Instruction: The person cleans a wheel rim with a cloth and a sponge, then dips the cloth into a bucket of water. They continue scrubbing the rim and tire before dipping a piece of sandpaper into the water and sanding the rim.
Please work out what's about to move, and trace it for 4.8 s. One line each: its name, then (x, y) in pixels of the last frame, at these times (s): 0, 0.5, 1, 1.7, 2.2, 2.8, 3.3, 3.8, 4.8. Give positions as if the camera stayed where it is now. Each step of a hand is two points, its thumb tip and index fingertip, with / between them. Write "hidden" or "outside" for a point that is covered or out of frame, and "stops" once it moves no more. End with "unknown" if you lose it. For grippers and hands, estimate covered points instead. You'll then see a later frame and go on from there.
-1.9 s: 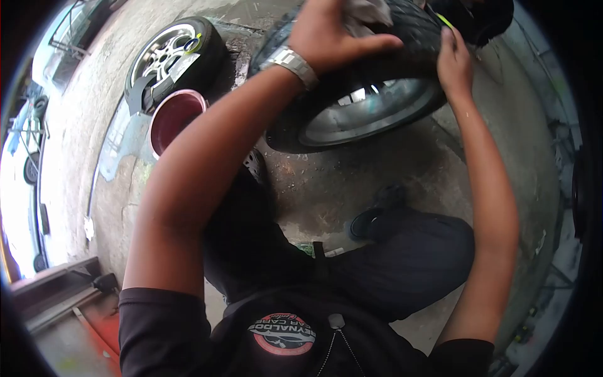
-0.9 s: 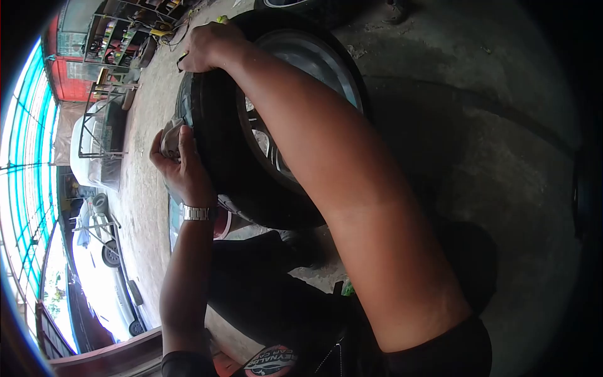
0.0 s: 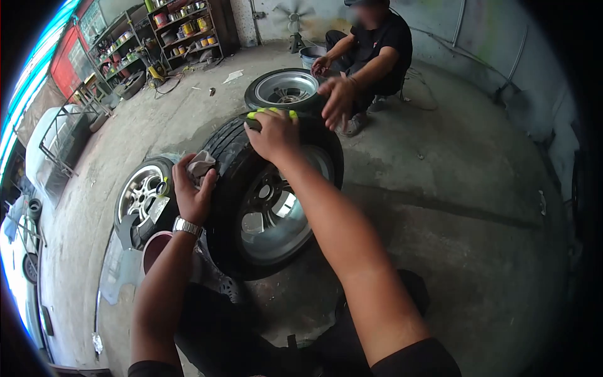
black tire with silver rim: (271, 193) (277, 205) (272, 213) (257, 202) (251, 199) (258, 205) (262, 204) (254, 195) (244, 217)
crumpled gray-white cloth: (201, 165) (242, 182) (252, 193) (220, 174) (205, 172) (185, 185) (198, 180) (195, 163) (171, 198)
dark sandpaper sheet: (253, 123) (307, 139) (319, 150) (288, 131) (270, 125) (333, 186) (291, 198) (259, 240) (337, 208)
left hand: (212, 171)/(194, 157) (252, 192)/(232, 167) (262, 205)/(243, 177) (230, 186)/(214, 159) (215, 181)/(200, 158) (193, 190)/(179, 177) (206, 184)/(188, 174) (204, 167)/(185, 160) (190, 190)/(156, 198)
right hand: (248, 126)/(254, 117) (302, 144)/(307, 135) (315, 153)/(318, 143) (285, 144)/(297, 134) (275, 132)/(286, 129) (327, 179)/(329, 176) (289, 196)/(293, 186) (254, 236)/(259, 218) (333, 195)/(332, 202)

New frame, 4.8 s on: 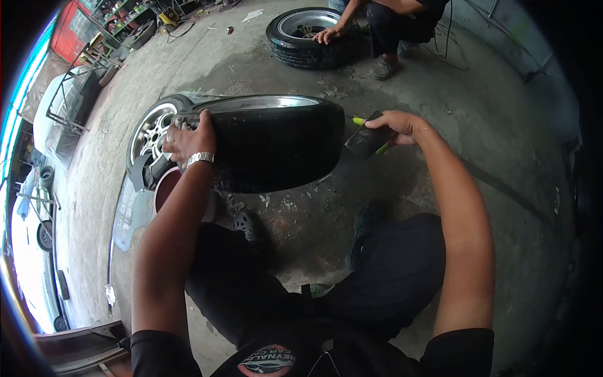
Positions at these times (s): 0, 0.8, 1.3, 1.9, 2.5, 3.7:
black tire with silver rim: (264, 143) (258, 130) (255, 125) (269, 115) (339, 135) (279, 125)
crumpled gray-white cloth: (184, 123) (186, 109) (220, 91) (289, 98) (424, 154) (234, 137)
dark sandpaper sheet: (367, 139) (395, 154) (325, 74) (221, 36) (364, 34) (312, 21)
left hand: (205, 114)/(168, 126) (219, 106)/(182, 101) (261, 104)/(228, 82) (341, 133)/(324, 94) (419, 187)/(428, 171) (234, 164)/(236, 158)
right hand: (365, 124)/(363, 132) (388, 144)/(396, 146) (330, 63)/(331, 66) (224, 33)/(229, 30) (369, 29)/(377, 30) (299, 19)/(312, 19)

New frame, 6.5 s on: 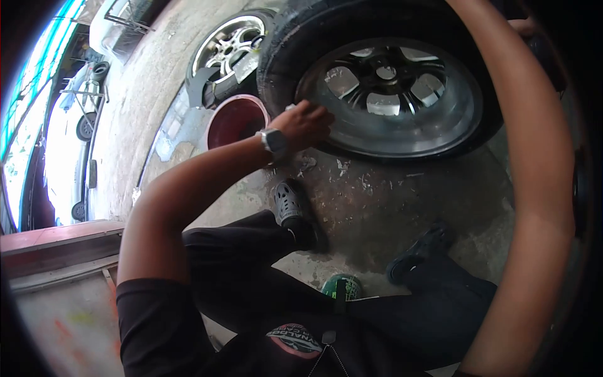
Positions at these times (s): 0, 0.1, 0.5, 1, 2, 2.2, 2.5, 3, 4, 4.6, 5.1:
black tire with silver rim: hidden (385, 74) (396, 83) (399, 119) (402, 99) (398, 92) (395, 89) (403, 90) (408, 99) (419, 89) (396, 109)
crumpled gray-white cloth: hidden (289, 86) outside (265, 63) (260, 73) (247, 74) (237, 82) (249, 75) (259, 73) (281, 52) (267, 65)
dark sandpaper sheet: hidden hidden outside hidden (334, 156) (376, 140) (342, 147) (377, 147) (381, 139) (369, 144) (357, 150)

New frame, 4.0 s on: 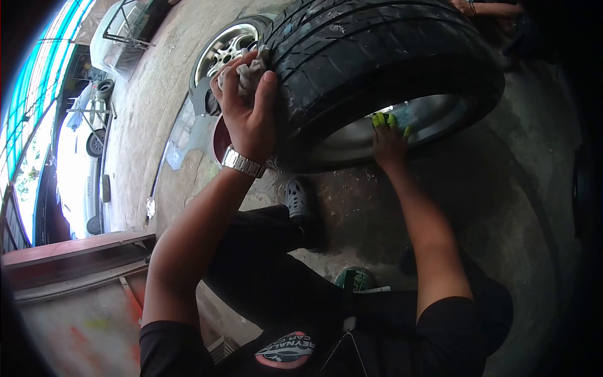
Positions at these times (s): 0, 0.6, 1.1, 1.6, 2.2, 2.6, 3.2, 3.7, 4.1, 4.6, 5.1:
black tire with silver rim: (382, 80) (387, 68) (374, 92) (360, 98) (360, 100) (372, 97) (376, 95) (376, 88) (369, 85) (370, 88) (392, 92)
crumpled gray-white cloth: (245, 75) (260, 55) (251, 68) (238, 76) (240, 78) (250, 70) (246, 70) (237, 73) (225, 84) (226, 82) (256, 72)
dark sandpaper sheet: (379, 129) (367, 135) (355, 141) (335, 140) (348, 140) (344, 137) (346, 136) (340, 136) (335, 136) (387, 124) hidden
left hand: (272, 76)/(257, 58) (283, 62)/(272, 41) (266, 75)/(262, 52) (248, 80)/(241, 59) (250, 82)/(247, 62) (260, 75)/(259, 53) (255, 75)/(253, 54) (247, 78)/(238, 57) (234, 90)/(226, 70) (237, 88)/(228, 69) (271, 74)/(262, 55)
right hand: (364, 138)/(364, 128) (337, 134)/(332, 131) (351, 137)/(353, 126) (340, 143)/(341, 134) (339, 138)/(341, 139) (339, 137)/(340, 134) (342, 137)/(342, 133) (312, 133)/(310, 122) (329, 138)/(333, 122) (379, 131)/(382, 114) (334, 136)/(327, 130)

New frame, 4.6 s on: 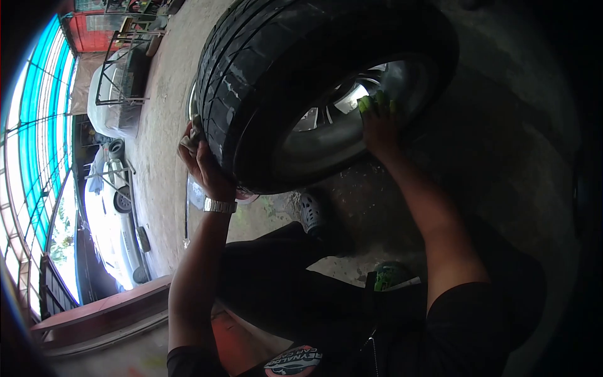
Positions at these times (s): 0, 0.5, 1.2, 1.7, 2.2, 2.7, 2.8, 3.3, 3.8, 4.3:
black tire with silver rim: (322, 90) (331, 90) (321, 107) (314, 112) (337, 104) (328, 113) (319, 118) (312, 102) (331, 96) (336, 92)
crumpled gray-white cloth: (190, 139) (201, 128) (206, 130) (198, 141) (191, 150) (202, 129) (203, 128) (213, 122) (224, 116) (227, 108)
dark sandpaper sheet: (367, 113) hidden hidden hidden (311, 149) hidden hidden hidden hidden hidden
left hand: (199, 142)/(189, 126) (212, 125)/(201, 111) (207, 121)/(202, 110) (224, 100)/(218, 89) (207, 154)/(195, 145) (222, 124)/(207, 106) (224, 108)/(211, 91) (257, 60)/(233, 40) (241, 127)/(209, 107) (251, 123)/(212, 100)
right hand: (362, 123)/(360, 105) (311, 147)/(305, 142) (309, 149)/(303, 144) (317, 141)/(310, 135) (312, 164)/(309, 147) (328, 146)/(324, 141) (336, 143)/(332, 139) (346, 138)/(342, 130) (376, 120)/(373, 113) (386, 112)/(383, 111)

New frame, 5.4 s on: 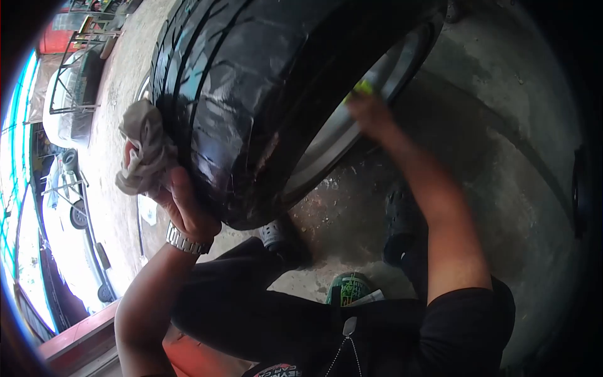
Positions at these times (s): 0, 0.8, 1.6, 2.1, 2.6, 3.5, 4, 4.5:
black tire with silver rim: (292, 94) (292, 97) (283, 106) (281, 111) (279, 107) (285, 107) (281, 105) (289, 86)
crumpled gray-white cloth: (144, 149) (152, 127) (155, 133) (162, 136) (161, 136) (154, 138) (152, 138) (153, 133)
left hand: (166, 175)/(143, 150) (181, 149)/(135, 122) (177, 154)/(137, 131) (178, 158)/(139, 133) (176, 154)/(138, 129) (175, 153)/(133, 132) (181, 153)/(134, 125) (183, 156)/(140, 127)
right hand: (341, 120)/(338, 116) (342, 123)/(337, 118) (334, 133)/(331, 131) (337, 133)/(334, 132) (337, 137)/(336, 134) (339, 129)/(337, 123) (347, 128)/(341, 121) (323, 147)/(315, 141)

